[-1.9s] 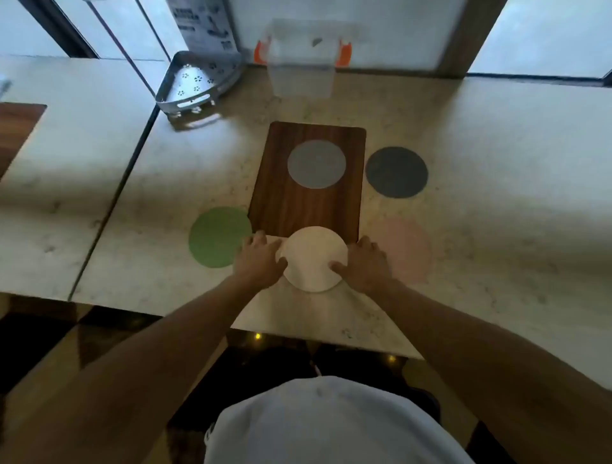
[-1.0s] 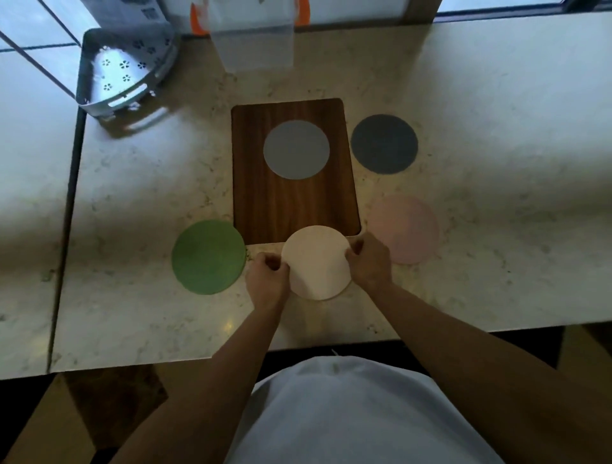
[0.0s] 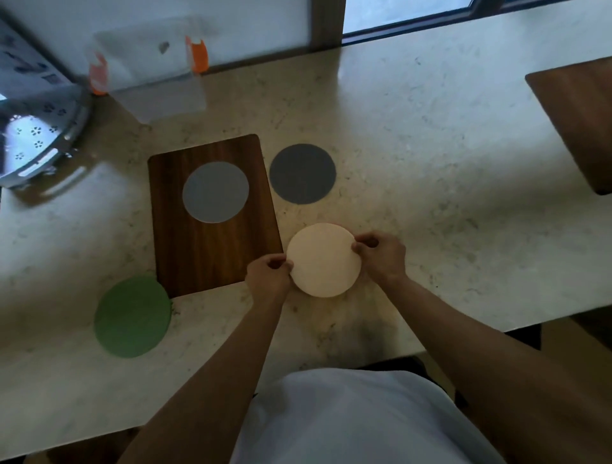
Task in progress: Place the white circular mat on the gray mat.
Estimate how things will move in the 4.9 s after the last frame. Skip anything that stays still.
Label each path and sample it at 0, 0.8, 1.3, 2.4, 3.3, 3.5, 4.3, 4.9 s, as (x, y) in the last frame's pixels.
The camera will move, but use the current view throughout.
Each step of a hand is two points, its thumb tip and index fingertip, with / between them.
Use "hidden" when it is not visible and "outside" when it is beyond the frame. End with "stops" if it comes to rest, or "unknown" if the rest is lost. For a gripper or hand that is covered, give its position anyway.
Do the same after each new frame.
white round mat: (324, 260) (327, 258) (327, 257) (310, 184) (302, 172) (302, 171) (301, 173) (278, 181)
left hand: (292, 261)/(288, 256) (296, 258)/(293, 257) (295, 258)/(293, 256) (275, 184)/(272, 182) (271, 172)/(267, 171) (272, 172)/(268, 173) (271, 176)/(271, 174) (246, 180)/(246, 180)
right hand: (353, 243)/(355, 237) (359, 240)/(360, 238) (360, 241)/(359, 239) (339, 167)/(338, 164) (330, 156)/(330, 152) (333, 157)/(332, 156) (330, 160)/(328, 164) (305, 162)/(305, 164)

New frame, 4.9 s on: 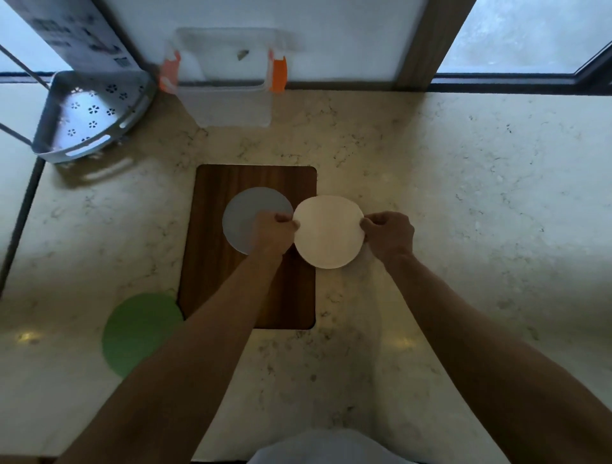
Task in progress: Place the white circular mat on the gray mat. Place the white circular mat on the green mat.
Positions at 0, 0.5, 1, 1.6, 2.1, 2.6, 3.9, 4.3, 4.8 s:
white round mat: (329, 232) (259, 218) (257, 220) (258, 219) (258, 220) (255, 221) (134, 331) (138, 334) (138, 335)
left hand: (295, 221)/(295, 220) (227, 213)/(220, 210) (227, 218)/(220, 215) (226, 216)/(221, 214) (224, 219)/(225, 216) (224, 219)/(220, 214) (96, 338)/(90, 331) (101, 341)/(94, 336) (101, 344)/(95, 337)
right hand: (364, 220)/(363, 220) (292, 203)/(294, 206) (291, 208)/(295, 211) (294, 207)/(297, 206) (295, 212)/(294, 215) (289, 210)/(288, 215) (171, 309)/(173, 309) (176, 312)/(176, 315) (176, 317)/(181, 318)

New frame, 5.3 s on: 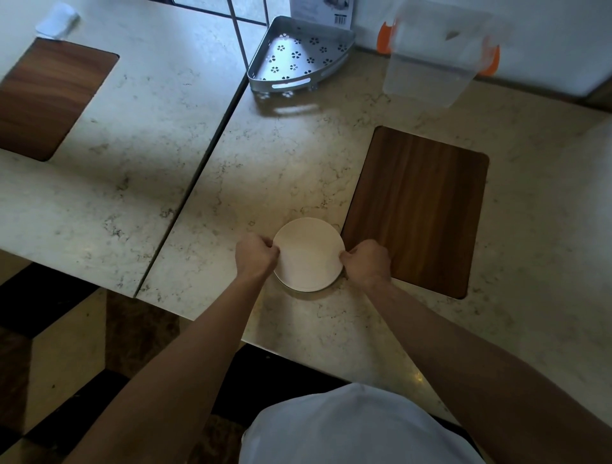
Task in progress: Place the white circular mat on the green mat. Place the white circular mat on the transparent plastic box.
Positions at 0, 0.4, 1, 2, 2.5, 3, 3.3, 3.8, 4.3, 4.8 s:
white round mat: (309, 254) (308, 255) (309, 256) (395, 251) (419, 168) (456, 41) outside (453, 3) (446, 23) (446, 25)
left hand: (274, 250)/(279, 250) (275, 250)/(274, 245) (274, 254)/(275, 253) (367, 234)/(357, 235) (389, 152)/(378, 154) (421, 30)/(417, 30) outside (416, 9)/(421, 3) (409, 21)/(410, 17) (407, 21)/(406, 21)
right hand: (344, 251)/(348, 260) (344, 254)/(345, 263) (341, 253)/(351, 267) (427, 243)/(429, 249) (454, 164)/(453, 173) (497, 39)/(494, 51) outside (483, 20)/(486, 13) (474, 33)/(476, 32) (480, 37)/(477, 40)

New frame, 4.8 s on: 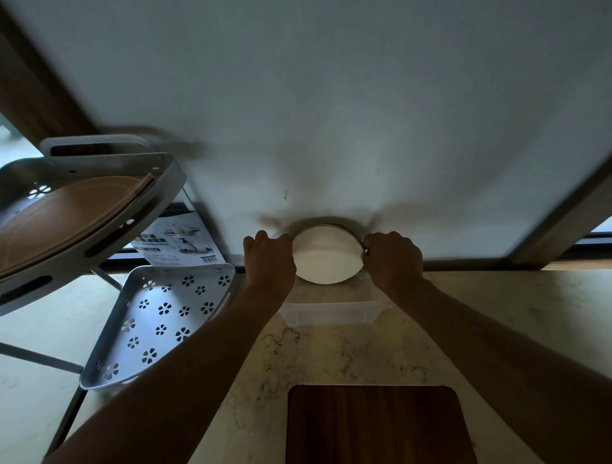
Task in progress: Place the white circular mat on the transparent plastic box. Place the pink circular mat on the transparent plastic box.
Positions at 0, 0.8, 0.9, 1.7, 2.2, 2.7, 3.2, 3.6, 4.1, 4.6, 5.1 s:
pink embossed round mat with hanging tab: (67, 220) (67, 220) (67, 220) (67, 220) (64, 218) (74, 216) (30, 171) (117, 236) (370, 343) (401, 318) (343, 242)
left hand: (283, 254)/(283, 252) (283, 252)/(282, 242) (279, 257)/(276, 243) outside (3, 279)/(17, 259) (3, 275)/(20, 274) outside outside (206, 361)/(217, 332) (316, 326)/(317, 313) (287, 231)/(290, 224)
right hand: (372, 251)/(370, 252) (362, 252)/(372, 236) (363, 254)/(376, 237) (98, 283)/(148, 283) (59, 216)/(95, 250) (83, 231)/(107, 241) outside outside (574, 357)/(567, 417) (486, 281)/(487, 283) (394, 219)/(396, 220)

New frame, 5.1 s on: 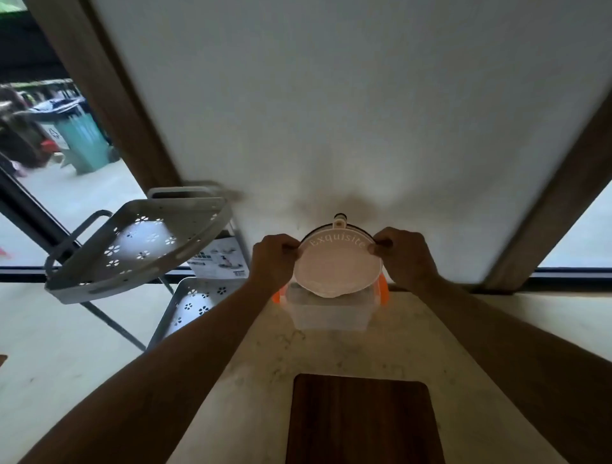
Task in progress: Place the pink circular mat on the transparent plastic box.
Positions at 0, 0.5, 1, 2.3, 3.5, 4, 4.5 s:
pink embossed round mat with hanging tab: (338, 262) (330, 273) stops
left hand: (297, 251)/(299, 246) (296, 264)/(297, 262) (299, 258)/(299, 255) (303, 263)/(302, 261) (304, 258)/(302, 258) stops
right hand: (369, 245)/(372, 246) (356, 265)/(358, 262) (357, 262)/(360, 256) (349, 269)/(353, 262) (350, 264)/(353, 259) (350, 263)/(354, 260) (353, 264)/(355, 254)

